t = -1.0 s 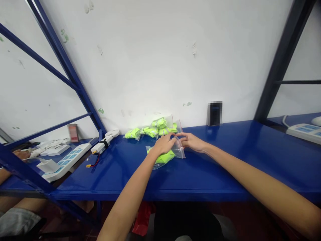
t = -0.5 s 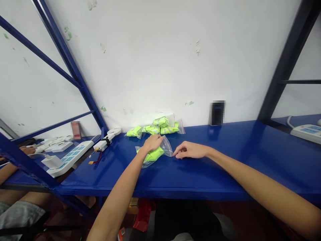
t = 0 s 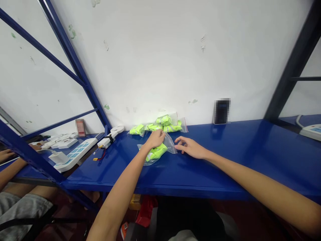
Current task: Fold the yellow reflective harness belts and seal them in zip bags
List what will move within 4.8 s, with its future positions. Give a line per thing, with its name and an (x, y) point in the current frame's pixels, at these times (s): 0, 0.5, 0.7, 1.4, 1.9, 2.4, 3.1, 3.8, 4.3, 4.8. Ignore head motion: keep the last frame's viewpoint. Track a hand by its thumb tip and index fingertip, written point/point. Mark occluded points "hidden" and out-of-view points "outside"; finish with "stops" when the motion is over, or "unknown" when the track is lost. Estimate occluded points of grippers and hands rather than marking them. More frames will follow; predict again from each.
clear zip bag with yellow reflective harness: (158, 151) (161, 152) (163, 153) (169, 155) stops
left hand: (164, 134)/(163, 138) (166, 131)/(165, 136) (168, 132)/(167, 133) (175, 136)/(176, 140) (174, 136)/(175, 141) (174, 135)/(173, 141) (175, 138)/(175, 140) (177, 139)/(173, 144) (178, 139)/(174, 144) (172, 133)/(171, 142)
right hand: (175, 147)/(174, 147) (176, 149)/(179, 149) (178, 150)/(175, 143) (178, 138)/(178, 137) (176, 143)/(178, 146) (176, 142)/(177, 145) (178, 141)/(178, 145) (178, 142)/(179, 147) (177, 141)/(179, 146) (178, 142)/(183, 149)

